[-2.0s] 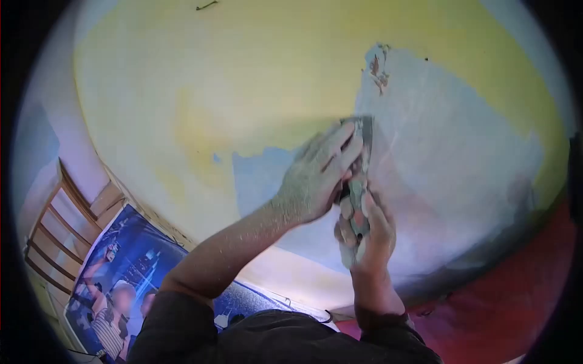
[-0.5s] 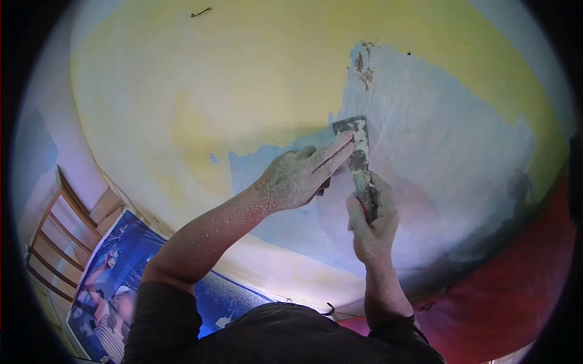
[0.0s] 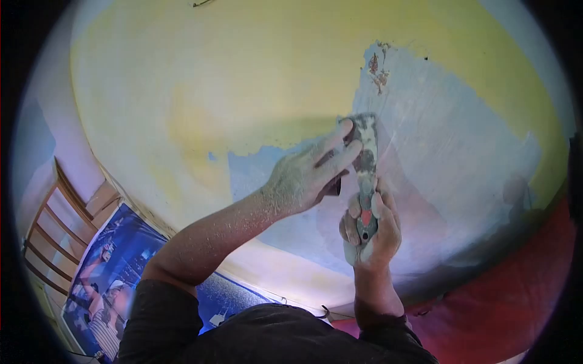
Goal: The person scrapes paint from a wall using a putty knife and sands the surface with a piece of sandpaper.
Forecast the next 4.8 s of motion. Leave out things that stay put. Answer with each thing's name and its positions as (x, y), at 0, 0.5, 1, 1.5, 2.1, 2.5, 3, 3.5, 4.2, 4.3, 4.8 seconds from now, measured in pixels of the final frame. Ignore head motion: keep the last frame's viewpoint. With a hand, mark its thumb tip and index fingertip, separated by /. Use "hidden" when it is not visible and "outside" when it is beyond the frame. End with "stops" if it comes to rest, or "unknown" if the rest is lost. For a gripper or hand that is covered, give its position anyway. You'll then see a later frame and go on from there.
putty knife with green handle: (366, 171) (368, 164) (364, 165) (364, 165) (364, 169) (355, 179) (311, 213) (301, 208) (299, 207) (298, 207) (308, 203)
rolled piece of sandpaper: (332, 183) (333, 177) (331, 183) (328, 187) (326, 191) (320, 200) (295, 209) hidden hidden hidden (275, 213)
left hand: (337, 172)/(359, 144) (332, 166)/(360, 139) (329, 170)/(359, 144) (330, 177)/(360, 142) (326, 173)/(359, 143) (322, 187)/(350, 157) (312, 204)/(298, 203) (310, 210)/(295, 220) (309, 207)/(304, 204) (307, 208)/(299, 208) (294, 204)/(275, 179)
right hand: (381, 194)/(365, 171) (378, 186)/(365, 164) (372, 185)/(359, 166) (367, 188)/(362, 164) (366, 190)/(360, 169) (358, 197)/(347, 186) (312, 231)/(316, 222) (301, 234)/(308, 233) (306, 231)/(311, 226) (305, 231)/(310, 226) (316, 228)/(322, 203)

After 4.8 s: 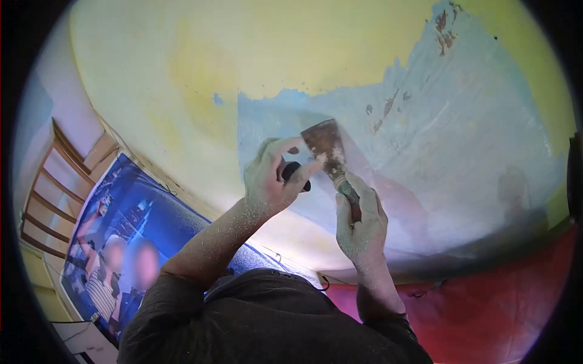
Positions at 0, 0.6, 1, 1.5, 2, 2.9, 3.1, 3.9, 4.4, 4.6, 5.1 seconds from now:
putty knife with green handle: (335, 167) (314, 143) (314, 149) (313, 138) (311, 153) (313, 145) (317, 156) (314, 147) (314, 157) (308, 142) (311, 149)
rolled piece of sandpaper: (295, 175) (286, 158) (284, 161) (282, 152) (280, 160) (284, 156) (288, 165) (285, 157) (286, 168) (281, 149) (284, 160)
left hand: (318, 166)/(298, 134) (309, 163)/(305, 120) (304, 162)/(306, 123) (302, 152)/(301, 110) (296, 163)/(297, 114) (294, 153)/(298, 105) (295, 157)/(301, 113) (297, 155)/(297, 106) (300, 165)/(300, 117) (297, 152)/(290, 100) (297, 158)/(297, 111)
right hand: (340, 197)/(353, 170) (323, 175)/(330, 144) (323, 177)/(327, 146) (322, 169)/(327, 139) (320, 183)/(324, 151) (319, 183)/(327, 150) (320, 183)/(326, 150) (319, 182)/(324, 149) (316, 192)/(318, 159) (315, 176)/(318, 142) (318, 184)/(318, 152)

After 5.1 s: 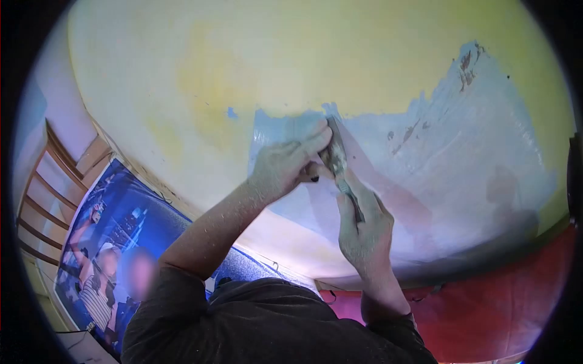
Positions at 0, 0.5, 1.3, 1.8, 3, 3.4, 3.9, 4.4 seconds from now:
putty knife with green handle: (338, 166) (334, 160) (320, 148) (322, 165) (307, 156) (307, 154) (312, 162) (294, 151)
rolled piece of sandpaper: (311, 174) (308, 171) (296, 161) (299, 179) (287, 171) (286, 169) (291, 178) (278, 167)
left hand: (319, 172)/(327, 131) (314, 168)/(318, 127) (305, 160)/(304, 117) (308, 168)/(306, 129) (300, 168)/(294, 125) (297, 165)/(289, 124) (299, 171)/(292, 131) (289, 161)/(280, 122)
right hand: (345, 196)/(348, 170) (338, 188)/(341, 161) (330, 176)/(332, 152) (327, 190)/(329, 163) (318, 186)/(317, 159) (314, 184)/(314, 154) (317, 191)/(317, 163) (302, 179)/(303, 150)

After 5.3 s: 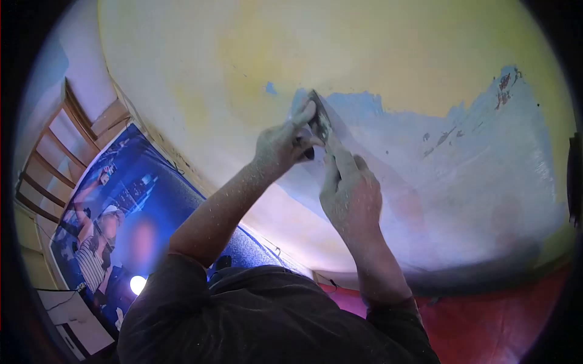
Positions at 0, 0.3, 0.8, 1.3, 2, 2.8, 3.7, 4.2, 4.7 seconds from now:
putty knife with green handle: (326, 136) (328, 145) (314, 128) (331, 141) (324, 146) (332, 232) (356, 240) (372, 228) (436, 213)
rolled piece of sandpaper: (306, 152) (307, 162) (296, 149) (308, 159) (299, 159) (259, 151) (398, 106) (343, 129) (325, 175)
left hand: (316, 145)/(311, 104) (314, 153)/(314, 115) (310, 143)/(303, 100) (318, 150)/(317, 110) (306, 149)/(304, 115) (247, 119)/(255, 136) (392, 123)/(394, 89) (337, 139)/(333, 113) (320, 181)/(325, 170)
right hand: (331, 168)/(335, 138) (327, 174)/(332, 147) (318, 156)/(322, 127) (331, 169)/(332, 137) (334, 178)/(341, 154) (341, 249)/(343, 242) (361, 257)/(361, 249) (375, 246)/(375, 235) (423, 237)/(446, 226)

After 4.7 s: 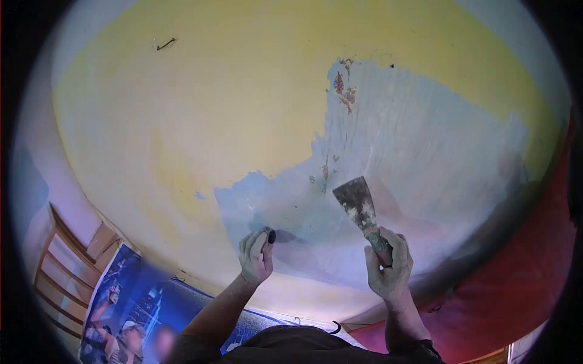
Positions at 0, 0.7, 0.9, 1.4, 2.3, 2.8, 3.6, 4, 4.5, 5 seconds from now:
putty knife with green handle: (367, 223) (361, 199) (353, 202) (348, 185) (340, 197) (335, 189) (336, 191) (343, 208) (336, 196) (336, 184)
rolled piece of sandpaper: (270, 238) (332, 215) (328, 207) (324, 210) (314, 219) (308, 217) (310, 211) (284, 200) (298, 202) (297, 200)
left hand: (270, 244)/(265, 234) (331, 199)/(354, 180) (329, 193)/(348, 172) (332, 195)/(341, 171) (320, 206)/(334, 182) (317, 203)/(329, 174) (317, 200)/(332, 175) (295, 189)/(305, 161) (300, 190)/(329, 165) (303, 188)/(329, 155)
right hand: (370, 249)/(382, 228) (354, 237)/(363, 206) (345, 236)/(354, 206) (340, 218)/(350, 191) (330, 227)/(340, 201) (325, 225)/(340, 196) (327, 227)/(346, 196) (325, 238)/(345, 209) (336, 225)/(353, 193) (334, 217)/(349, 183)

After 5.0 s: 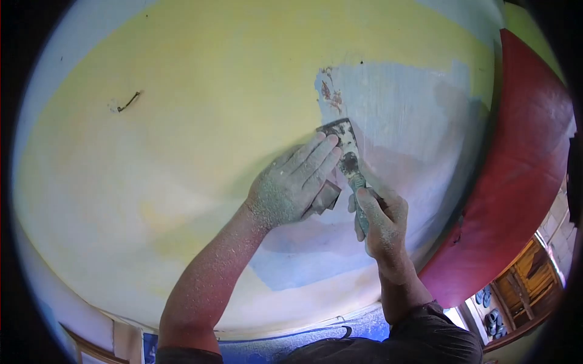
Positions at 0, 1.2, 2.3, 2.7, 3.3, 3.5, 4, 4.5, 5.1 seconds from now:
putty knife with green handle: (351, 169) (360, 161) (355, 135) (353, 133) (351, 134) (351, 170) (353, 114) (349, 184) (357, 134)
rolled piece of sandpaper: (326, 197) (338, 189) (341, 162) (338, 158) (338, 158) (338, 194) (334, 138) (334, 207) (340, 158)
left hand: (323, 186)/(337, 149) (330, 179)/(349, 138) (329, 165)/(344, 114) (327, 157)/(338, 113) (327, 155)/(338, 113) (332, 184)/(338, 151) (320, 139)/(335, 97) (334, 199)/(338, 168) (327, 154)/(343, 111)
right hand: (362, 194)/(357, 164) (366, 178)/(363, 145) (369, 157)/(364, 126) (365, 156)/(360, 127) (363, 159)/(359, 130) (358, 190)/(355, 162) (363, 136)/(355, 112) (358, 202)/(354, 175) (365, 157)/(363, 125)

